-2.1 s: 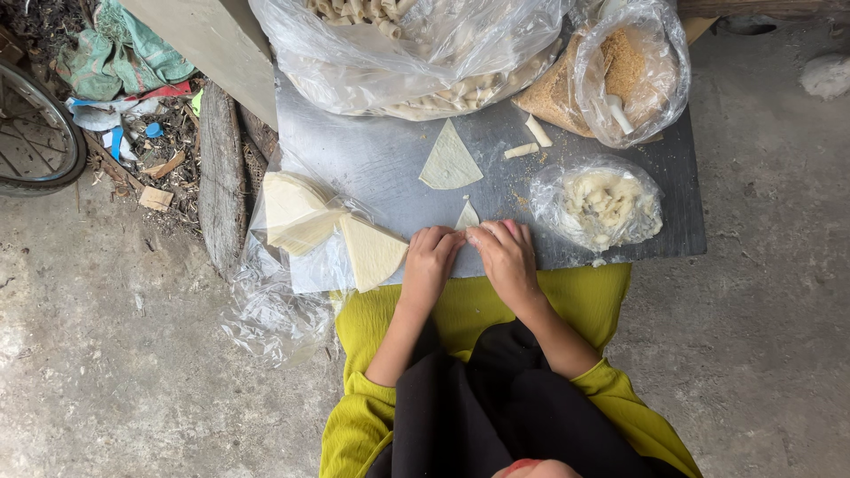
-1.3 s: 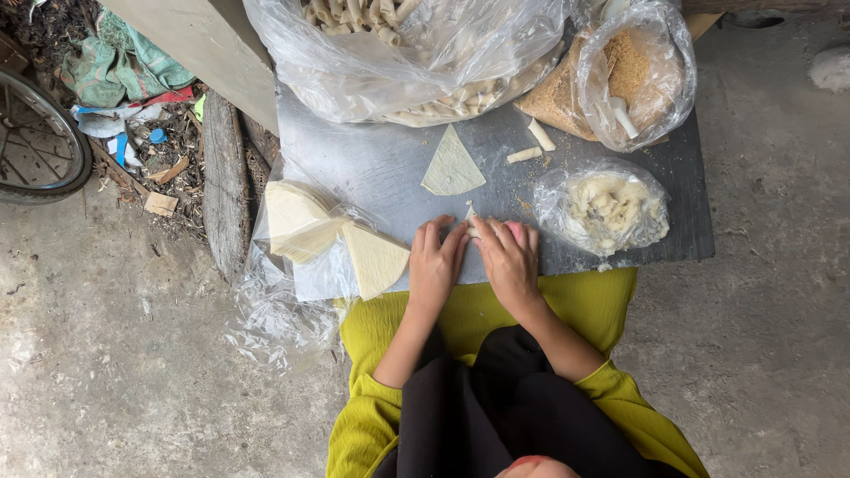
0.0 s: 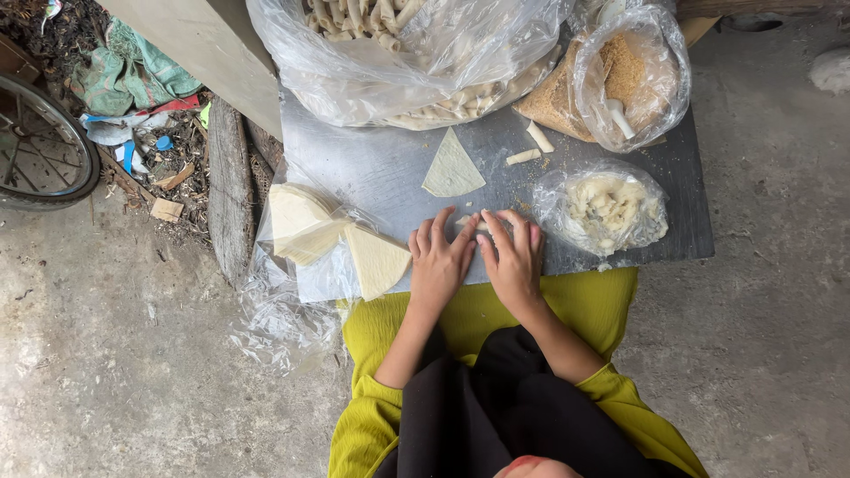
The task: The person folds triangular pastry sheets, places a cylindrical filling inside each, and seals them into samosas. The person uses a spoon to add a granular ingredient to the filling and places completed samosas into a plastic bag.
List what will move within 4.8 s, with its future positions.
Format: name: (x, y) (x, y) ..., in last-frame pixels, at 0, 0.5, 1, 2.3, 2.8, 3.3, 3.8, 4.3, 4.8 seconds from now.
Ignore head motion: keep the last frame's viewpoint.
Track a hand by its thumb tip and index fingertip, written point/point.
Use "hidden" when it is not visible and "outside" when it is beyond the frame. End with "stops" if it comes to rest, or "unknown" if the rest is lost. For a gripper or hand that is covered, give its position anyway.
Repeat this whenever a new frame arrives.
pastry sheet rolled around filling: (474, 228) (469, 235) (509, 191) (550, 155) (538, 144) stops
pastry sheet rolled around filling: (453, 170) (453, 170) (453, 170) (453, 170) (456, 166) (458, 166) (457, 165) (454, 187) (457, 239)
white plastic spoon: (620, 119) (620, 119) (620, 119) (620, 119) (613, 116) (641, 54) (633, 84) (644, 99) (545, 198)
left hand: (471, 243)/(473, 217) (465, 251)/(460, 236) (457, 245)/(456, 218) (462, 230)/(459, 206) (440, 186)/(439, 182) (444, 190)/(443, 185) (444, 186)/(443, 183) (442, 203)/(441, 198) (451, 270)/(451, 265)
right hand: (480, 237)/(485, 212) (476, 251)/(477, 230) (517, 197)/(518, 180) (546, 183)/(541, 167) (607, 136)/(619, 116) (652, 71)/(653, 62) (655, 74)/(645, 74) (685, 96)/(671, 97) (593, 201)/(579, 202)

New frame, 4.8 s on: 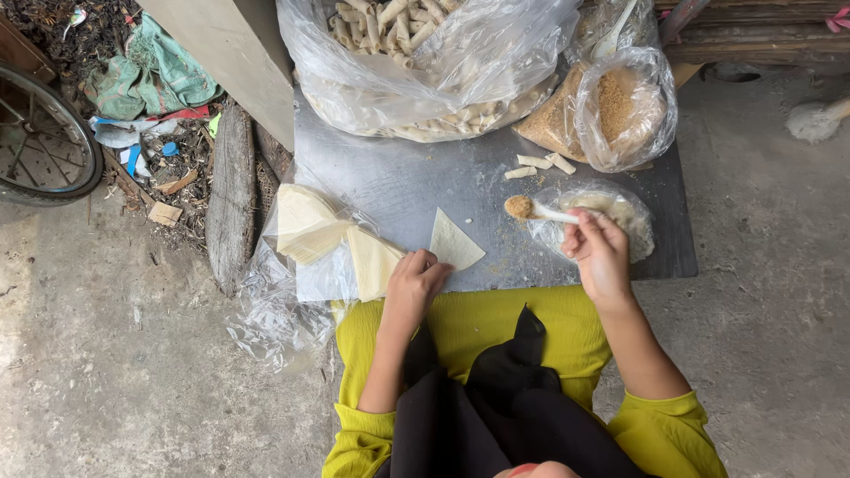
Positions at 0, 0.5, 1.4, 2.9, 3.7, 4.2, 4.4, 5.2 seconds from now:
white plastic spoon: (538, 211) (472, 258) (474, 258) (502, 236) stops
right hand: (583, 217)/(570, 217) (507, 273)/(500, 267) (507, 276)/(501, 268) (483, 281)/(487, 267) (460, 286)/(455, 269) (453, 268)/(453, 262) (452, 261)/(450, 254) (453, 264)/(451, 252)

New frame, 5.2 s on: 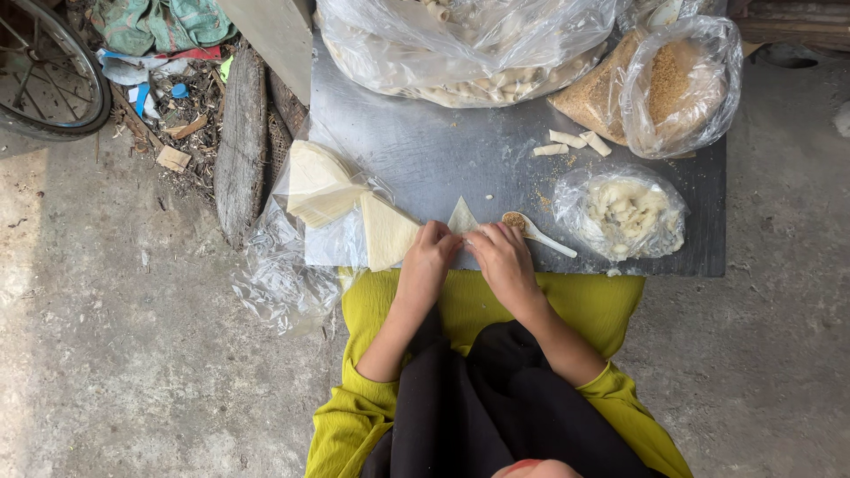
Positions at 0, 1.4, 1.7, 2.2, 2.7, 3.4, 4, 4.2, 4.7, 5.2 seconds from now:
pastry sheet rolled around filling: (462, 223) (464, 217) (462, 214) (477, 196) (467, 223) (587, 138) stops
small stack of triangular pastry sheets: (386, 232) (386, 232) (386, 232) (386, 232) (386, 232) (383, 238) (384, 219) (383, 223) (362, 225) (380, 225)
triangular pastry sheet: hidden hidden hidden hidden hidden hidden hidden hidden (430, 234) (441, 193)
left hand: (457, 248)/(458, 239) (459, 232)/(461, 221) (460, 236)/(462, 220) (487, 201)/(475, 170) (460, 232)/(460, 211) (367, 247)/(363, 242) (361, 221)/(359, 217) (364, 223)/(362, 221) (329, 225)/(322, 207) (360, 227)/(349, 215)
right hand: (469, 247)/(467, 235) (473, 233)/(473, 219) (473, 227)/(473, 213) (509, 218)/(512, 199) (479, 235)/(479, 218) (498, 212)/(499, 191) (467, 247)/(459, 227) (414, 226)/(408, 192) (470, 207)/(468, 202) (472, 182)/(474, 156)

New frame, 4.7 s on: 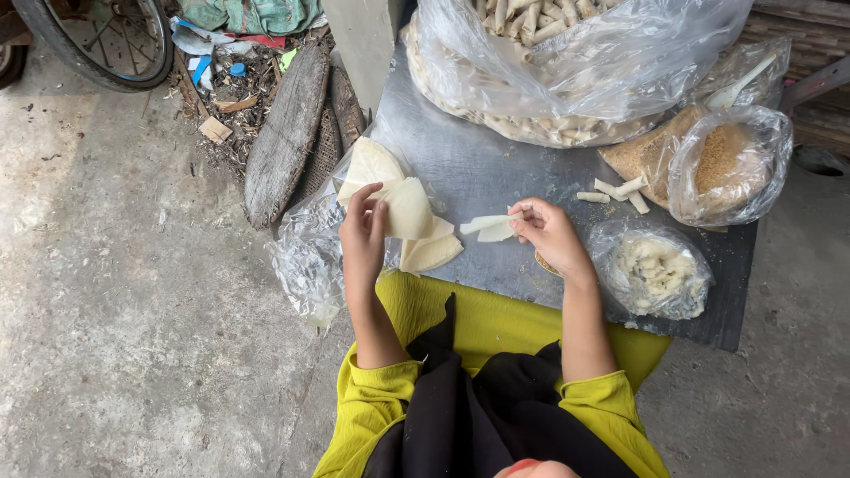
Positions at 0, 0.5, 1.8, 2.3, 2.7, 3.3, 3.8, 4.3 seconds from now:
small stack of triangular pastry sheets: (409, 212) (425, 217) (466, 219) (478, 223) (474, 227) (440, 220) (448, 222) (471, 221)
triangular pastry sheet: (489, 227) (514, 189) (539, 171) stops
triangular pastry sheet: hidden hidden hidden (488, 226) (519, 207) (557, 172) (509, 203) (518, 191)
left hand: (384, 203)/(381, 185) (412, 212)/(404, 199) (473, 218)/(474, 192) (479, 215)/(480, 195) (469, 215)/(469, 195) (431, 206)/(436, 199) (444, 211)/(448, 203) (469, 220)/(460, 191)
right hand: (512, 221)/(510, 216) (522, 196)/(529, 175) (522, 196)/(527, 193) (488, 226)/(497, 205) (539, 203)/(540, 198) (566, 185)/(566, 180) (518, 235)/(517, 230) (503, 242)/(508, 217)

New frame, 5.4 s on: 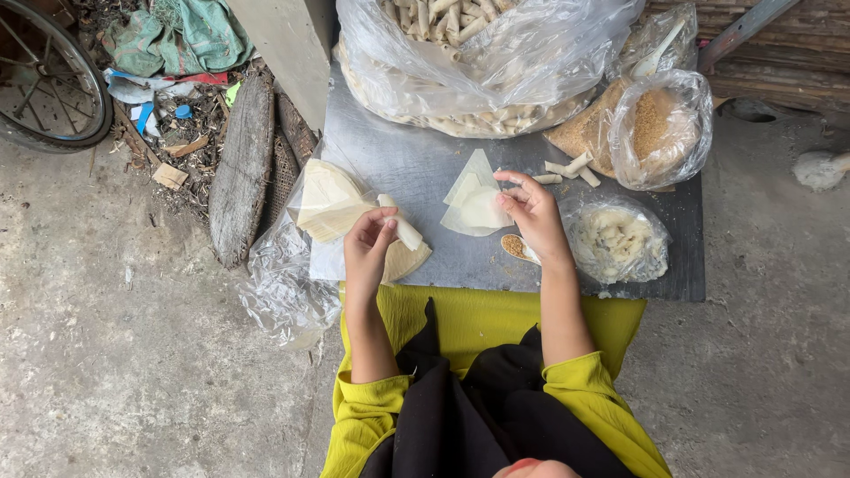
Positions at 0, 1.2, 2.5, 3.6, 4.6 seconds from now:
small stack of triangular pastry sheets: (404, 230) (415, 231) (402, 248) (405, 245) (393, 237)
triangular pastry sheet: (486, 208) (465, 220) (480, 209) stops
triangular pastry sheet: hidden hidden (507, 203) (462, 246) (473, 228)
left hand: (392, 222)/(395, 211) (409, 225)/(410, 212) (382, 249)/(390, 242) (406, 246)/(399, 235) (450, 250)/(450, 238)
right hand: (500, 200)/(496, 180) (458, 255)/(461, 237) (516, 190)/(513, 186) (467, 288)/(463, 272) (478, 268)/(477, 259)

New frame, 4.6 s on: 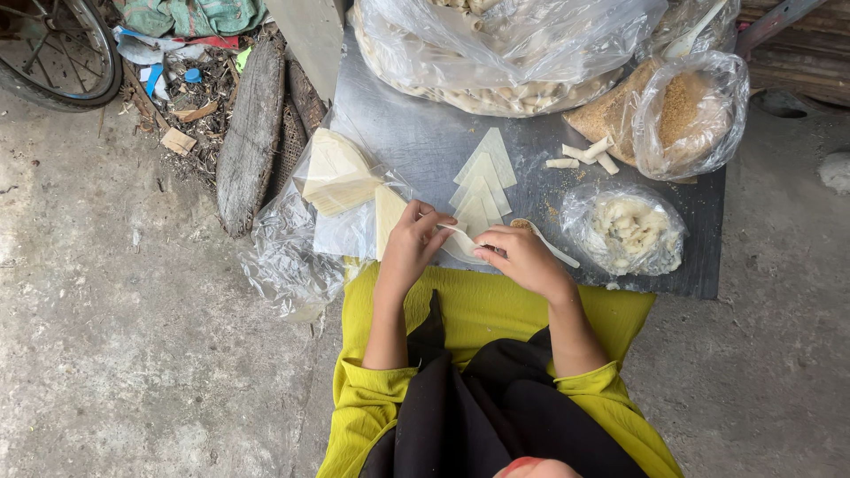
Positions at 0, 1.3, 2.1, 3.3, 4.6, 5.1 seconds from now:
left hand: (448, 235)/(450, 222) (456, 231)/(455, 220) (443, 268)/(447, 262) (460, 281)/(464, 260) (537, 279)/(547, 256) (598, 276)/(601, 246)
right hand: (477, 253)/(477, 244) (486, 235)/(487, 227) (482, 270)/(482, 258) (551, 248)/(559, 237) (658, 253)/(647, 223) (644, 267)/(632, 239)

